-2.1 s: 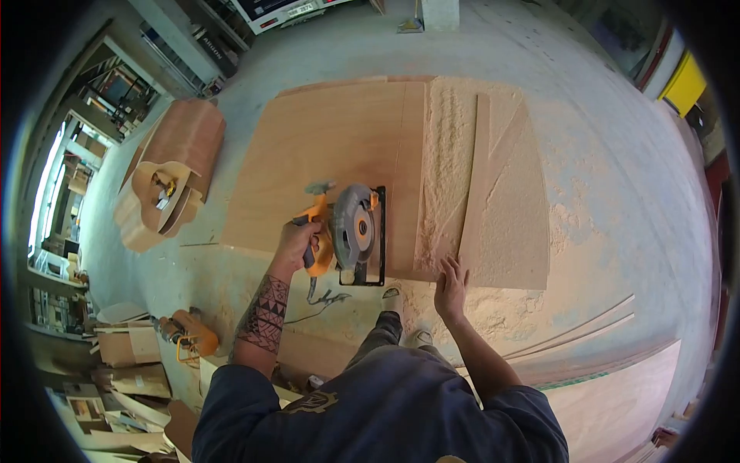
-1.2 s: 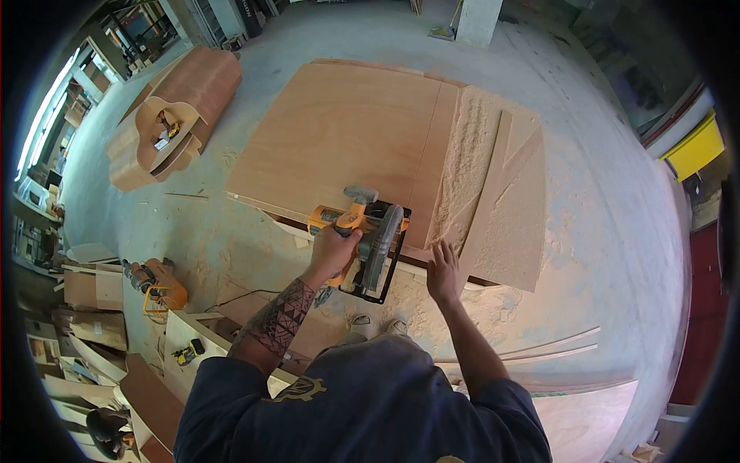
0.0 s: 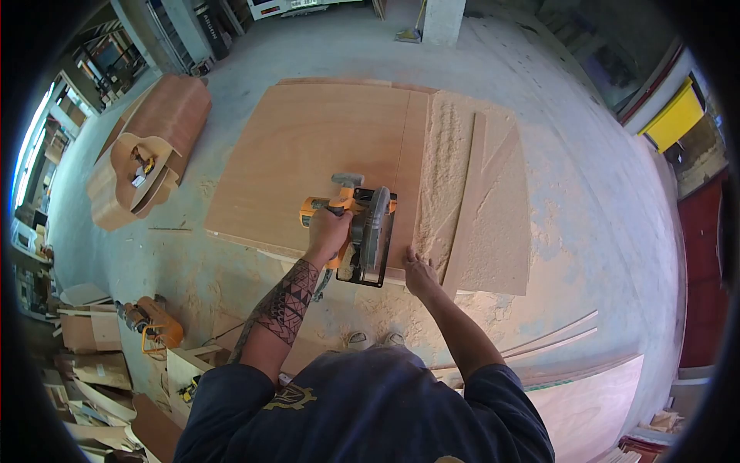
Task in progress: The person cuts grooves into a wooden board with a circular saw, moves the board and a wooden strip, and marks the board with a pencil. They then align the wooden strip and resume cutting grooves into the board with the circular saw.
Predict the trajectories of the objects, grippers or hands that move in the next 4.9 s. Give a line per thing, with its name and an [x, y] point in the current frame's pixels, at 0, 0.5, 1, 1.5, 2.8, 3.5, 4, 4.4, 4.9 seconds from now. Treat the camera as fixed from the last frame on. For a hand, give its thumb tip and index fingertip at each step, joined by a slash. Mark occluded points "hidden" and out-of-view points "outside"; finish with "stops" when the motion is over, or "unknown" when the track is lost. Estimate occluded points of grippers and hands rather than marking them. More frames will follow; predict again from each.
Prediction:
orange and grey circular saw: [358, 229] [364, 206] [369, 179] [375, 156] [386, 107] [389, 91] [391, 82] [394, 76] [371, 88]
left hand: [351, 213]/[343, 224] [356, 185]/[348, 194] [361, 158]/[356, 166] [368, 133]/[364, 141] [379, 89]/[375, 93] [383, 72]/[380, 77] [387, 64]/[383, 67] [389, 57]/[386, 61] [348, 82]/[350, 83]
right hand: [413, 270]/[404, 255] [410, 273]/[407, 264] [408, 270]/[408, 267] [409, 275]/[407, 265] [401, 185]/[424, 177] stops

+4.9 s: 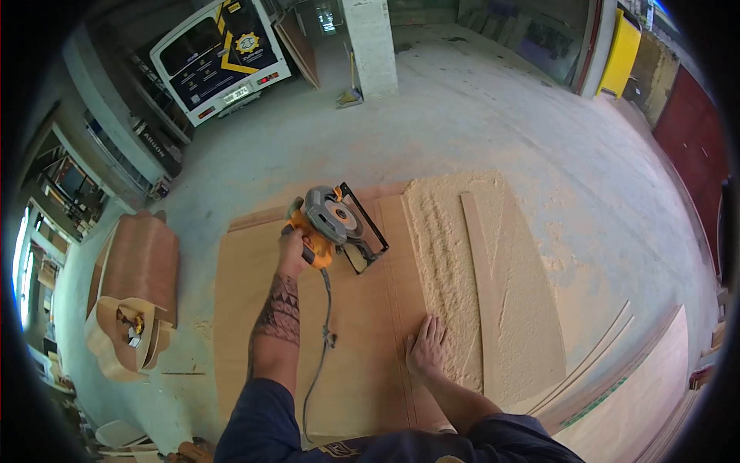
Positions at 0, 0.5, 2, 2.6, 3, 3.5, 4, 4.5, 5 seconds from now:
orange and grey circular saw: [333, 227] [341, 377] outside outside [381, 453] [379, 434] [375, 417] [371, 384] [368, 366]
left hand: [303, 229]/[306, 230] [307, 391]/[308, 388] outside outside [368, 450]/[364, 454] [366, 429]/[359, 431] [359, 407]/[354, 412] [351, 366]/[349, 375] [350, 348]/[349, 357]
right hand: [412, 336]/[432, 317] [441, 361]/[444, 345] [443, 411]/[434, 397] [449, 416]/[433, 399] [444, 417]/[434, 401] [443, 412]/[434, 398] [440, 416]/[434, 401] stops

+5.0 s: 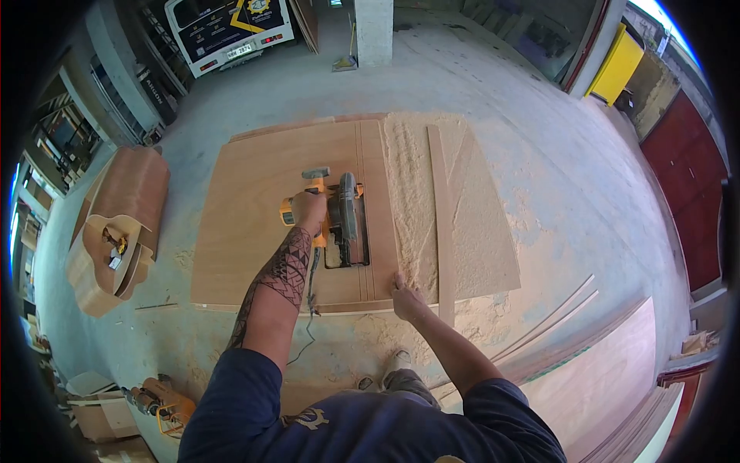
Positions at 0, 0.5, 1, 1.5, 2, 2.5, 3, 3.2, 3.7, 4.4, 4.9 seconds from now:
orange and grey circular saw: [335, 215] [336, 184] [335, 169] [336, 152] [335, 135] [335, 126] [336, 116] [335, 113] [320, 122] [310, 261] [332, 335]
left hand: [324, 195]/[321, 204] [323, 166]/[321, 173] [325, 151]/[323, 157] [326, 136]/[323, 142] [325, 119]/[323, 125] [325, 109]/[323, 112] [327, 98]/[325, 105] [327, 95]/[324, 102] [298, 119]/[299, 119] [277, 268]/[281, 268] [316, 331]/[315, 335]
right hand: [400, 300]/[394, 283] [403, 301]/[395, 281] [383, 237]/[393, 229] [379, 224]/[395, 210] [379, 225]/[395, 210] [379, 224]/[395, 210] [378, 222]/[395, 209] [377, 224]/[395, 210] [378, 224]/[395, 210] [403, 270]/[401, 255] [406, 292]/[390, 275]

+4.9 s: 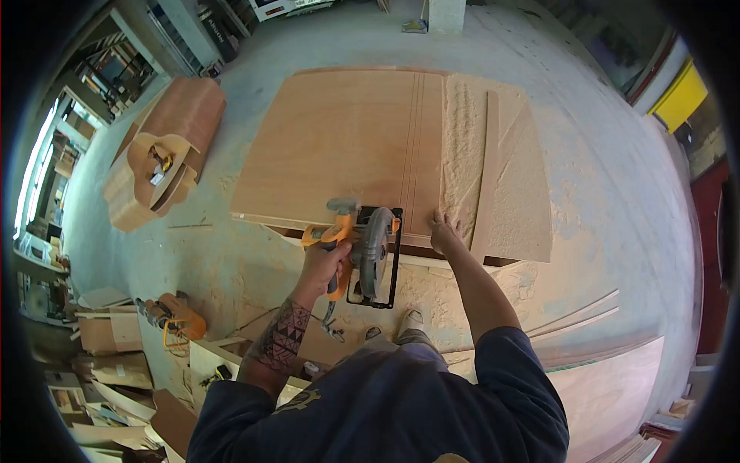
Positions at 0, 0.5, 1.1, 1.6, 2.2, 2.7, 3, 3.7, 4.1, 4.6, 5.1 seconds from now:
orange and grey circular saw: [362, 251] [363, 250] [363, 235] [368, 216] [371, 195] [374, 175] [377, 162] [382, 136] [386, 120] [390, 103] [390, 95]
left hand: [347, 244]/[346, 248] [353, 240]/[347, 250] [353, 220]/[349, 234] [359, 201]/[355, 214] [363, 177]/[357, 186] [368, 153]/[364, 163] [371, 142]/[367, 151] [376, 116]/[372, 124] [379, 100]/[376, 107] [382, 84]/[379, 91] [383, 78]/[380, 83]
right hand: [441, 235]/[429, 216] [441, 238]/[430, 215] [443, 240]/[431, 217] [437, 238]/[430, 220] [434, 235]/[432, 220] [433, 236]/[430, 223] [435, 238]/[431, 220] [434, 239]/[430, 222] [433, 241]/[431, 227] [434, 245]/[433, 221] [424, 161]/[442, 152]

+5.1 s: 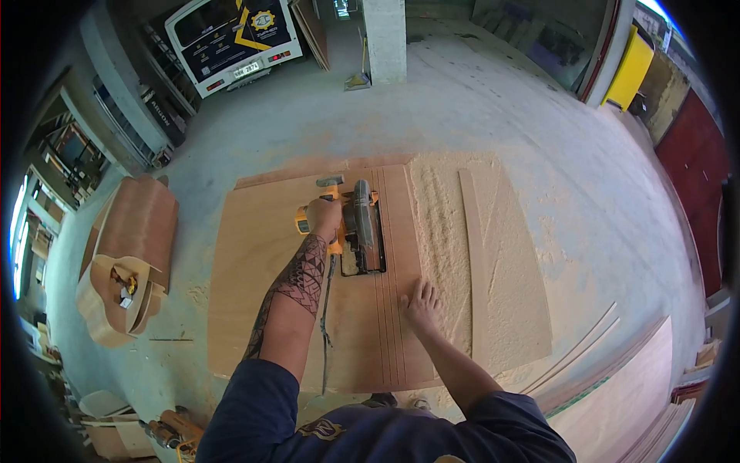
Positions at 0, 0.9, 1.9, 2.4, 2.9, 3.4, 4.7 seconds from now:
orange and grey circular saw: [350, 225] [349, 187] [349, 161] [334, 167] [319, 271] [345, 403] [354, 420]
left hand: [338, 203]/[335, 211] [337, 165]/[334, 171] [338, 139]/[335, 143] [310, 162]/[310, 165] [287, 282]/[288, 282] [314, 412]/[313, 408] [343, 415]/[339, 418]
right hand: [405, 296]/[424, 279] [406, 297]/[424, 280] [406, 296]/[423, 279] [407, 296]/[424, 279] [413, 298]/[424, 282] [427, 381]/[427, 359] [437, 377]/[425, 355]

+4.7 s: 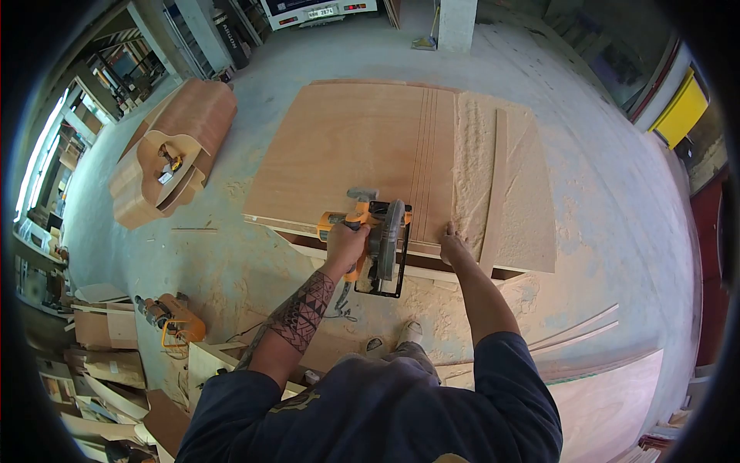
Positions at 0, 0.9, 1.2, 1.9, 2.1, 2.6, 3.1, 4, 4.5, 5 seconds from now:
orange and grey circular saw: [375, 241] [381, 210] [383, 200] [389, 176] [390, 168] [394, 152] [399, 132] [404, 104] [406, 94] [407, 89]
left hand: [368, 228]/[360, 239] [375, 194]/[370, 204] [377, 181]/[373, 188] [383, 155]/[378, 163] [385, 148]/[380, 156] [387, 131]/[383, 138] [390, 113]/[387, 120] [396, 88]/[395, 93] [399, 77]/[396, 83] [399, 72]/[396, 77]
right hand: [451, 248]/[444, 228] [447, 245]/[455, 225] [443, 243]/[449, 230] [443, 248]/[447, 234] [445, 249]/[446, 240] [446, 251]/[446, 237] [446, 254]/[446, 229] [435, 175]/[451, 164] stops

